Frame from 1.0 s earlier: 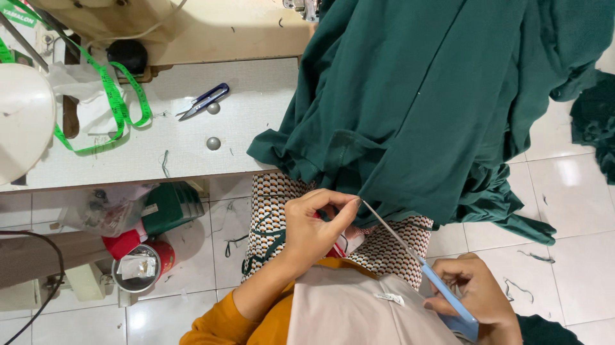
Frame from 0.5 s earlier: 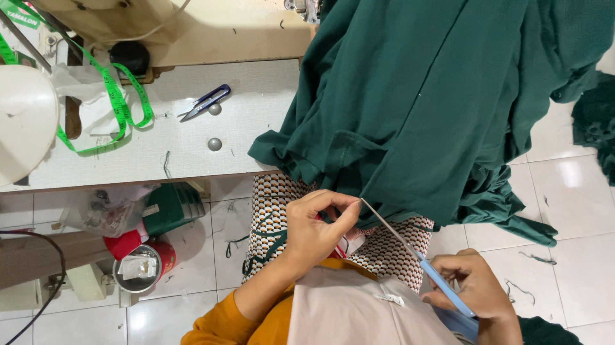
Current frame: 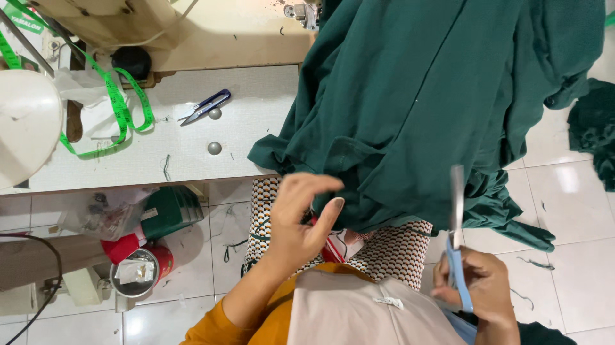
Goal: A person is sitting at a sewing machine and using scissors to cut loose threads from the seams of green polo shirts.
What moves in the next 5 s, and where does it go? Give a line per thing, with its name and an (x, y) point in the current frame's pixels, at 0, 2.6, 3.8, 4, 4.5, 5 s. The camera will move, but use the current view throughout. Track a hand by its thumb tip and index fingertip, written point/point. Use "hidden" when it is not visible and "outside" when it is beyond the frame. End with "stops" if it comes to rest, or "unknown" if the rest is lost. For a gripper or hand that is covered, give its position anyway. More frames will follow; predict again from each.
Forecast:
large scissors with light blue handles: (455, 241) (582, 167) (374, 265) (375, 266) (377, 267) (430, 278)
dark green polo shirt: (428, 110) (408, 110) (403, 123) (404, 124) (406, 126) (410, 121)
left hand: (342, 203)/(339, 193) (311, 208)/(311, 208) (322, 230)/(325, 225) (323, 233)/(327, 229) (324, 236)/(329, 234) (370, 235)/(367, 218)
right hand: (429, 294)/(443, 283) (562, 154)/(545, 161) (396, 302)/(388, 304) (390, 307)/(387, 304) (378, 308)/(387, 304) (453, 342)/(435, 319)

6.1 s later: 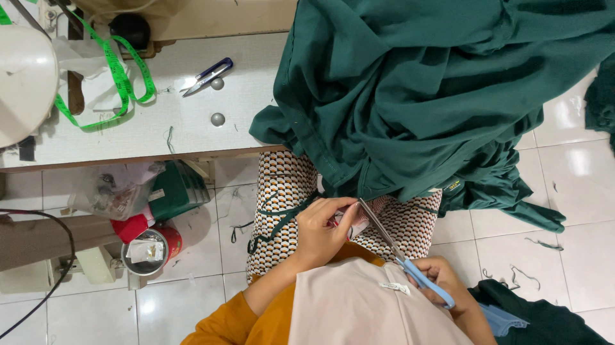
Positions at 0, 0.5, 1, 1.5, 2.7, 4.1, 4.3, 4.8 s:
large scissors with light blue handles: (401, 258) (402, 258) (433, 254) (413, 243) (403, 243) (403, 239) (405, 243) (398, 243)
left hand: (357, 209)/(356, 207) (363, 213)/(364, 213) (340, 225)/(339, 218) (364, 205)/(367, 193) (362, 210)/(368, 196) stops
right hand: (414, 294)/(418, 292) (414, 297)/(419, 295) (427, 296)/(435, 292) (396, 278)/(422, 267) (403, 276)/(415, 276) (389, 271)/(416, 269) (403, 272)/(417, 275) (405, 272)/(412, 277)

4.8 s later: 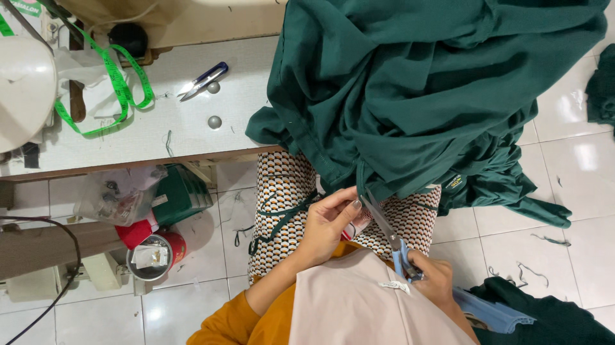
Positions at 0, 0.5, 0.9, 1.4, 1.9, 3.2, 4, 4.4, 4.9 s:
large scissors with light blue handles: (396, 241) (397, 240) (397, 239) (406, 244) (398, 251) (388, 249) (413, 181) (408, 187) (401, 192)
left hand: (359, 210)/(364, 194) (360, 211)/(364, 195) (358, 208)/(364, 195) (369, 204)/(359, 187) (339, 188)/(343, 190) (341, 195)/(343, 197) (355, 208)/(351, 195) (352, 205)/(349, 197) (348, 209)/(351, 207)
right hand: (404, 269)/(411, 274) (400, 271)/(412, 273) (406, 271)/(414, 274) (392, 284)/(409, 277) (396, 288)/(406, 287) (392, 289)/(402, 286) (365, 202)/(378, 205) (363, 208)/(373, 210) (372, 227)/(381, 228)

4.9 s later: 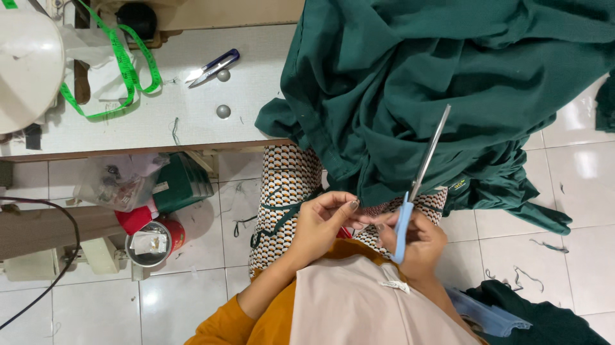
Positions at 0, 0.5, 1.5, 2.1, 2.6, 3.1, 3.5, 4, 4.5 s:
large scissors with light blue handles: (412, 194) (410, 255) (403, 256) (404, 256) (410, 264) (407, 262) stops
right hand: (380, 228)/(389, 229) (424, 301)/(428, 298) (407, 295)/(420, 295) (409, 296)/(423, 295) (424, 306)/(430, 306) (419, 303)/(429, 304) (414, 301)/(430, 304) (410, 300)/(426, 301) (410, 299)/(426, 298)

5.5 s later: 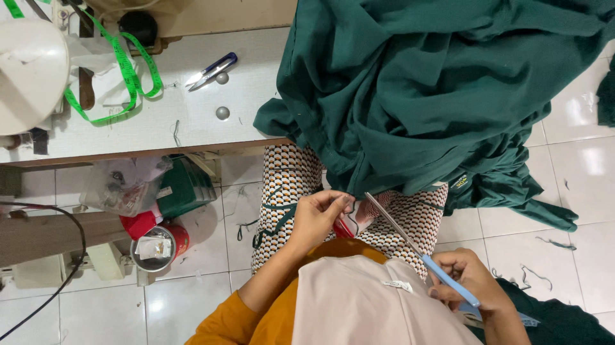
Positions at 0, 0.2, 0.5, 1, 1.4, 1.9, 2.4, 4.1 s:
large scissors with light blue handles: (423, 256) (421, 253) (407, 251) (407, 249) (407, 246) (408, 237) (435, 220) outside
dark green polo shirt: (425, 94) (425, 93) (423, 95) (423, 94) (422, 94) (421, 94) (423, 83) outside
left hand: (348, 202)/(354, 205) (346, 205)/(351, 205) (343, 209)/(349, 211) (341, 211)/(347, 213) (342, 211)/(348, 213) (340, 212)/(347, 215) (328, 183)/(324, 169) outside
right hand: (425, 297)/(440, 294) (425, 296)/(437, 289) (414, 293)/(426, 288) (409, 289)/(423, 284) (411, 287)/(427, 282) (417, 276)/(430, 270) (433, 284)/(435, 255) (489, 301)/(513, 286)

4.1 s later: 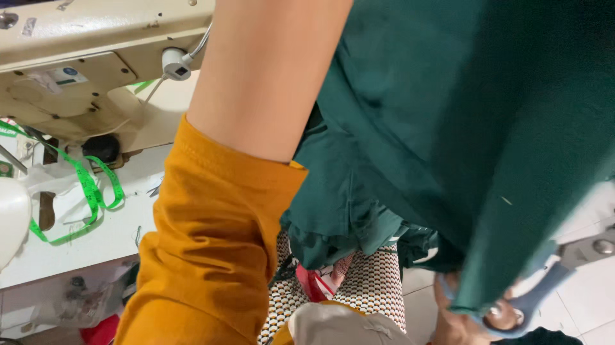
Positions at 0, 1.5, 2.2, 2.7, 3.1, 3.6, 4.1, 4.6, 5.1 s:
large scissors with light blue handles: (581, 253) (361, 245) (359, 247) (358, 246) (360, 245) (362, 244) (366, 256) (379, 262) (353, 282)
dark green polo shirt: (471, 125) (346, 149) (347, 153) (346, 153) (348, 154) (353, 155) (342, 159) (349, 158) (344, 160)
left hand: (380, 15)/(381, 2) (304, 216)/(295, 201) (258, 221)/(262, 215) (276, 224)/(269, 211) (264, 220)/(267, 219) (302, 225)/(305, 222) (305, 233)/(307, 230) (317, 220)/(327, 216) (289, 232)/(294, 235)
right hand: outside/(457, 338) (324, 286)/(334, 284) (324, 287)/(332, 283) (323, 285)/(332, 281) (323, 284)/(332, 280) (326, 285)/(337, 280) (344, 296)/(349, 296) (357, 305)/(363, 304) (350, 332)/(357, 327)

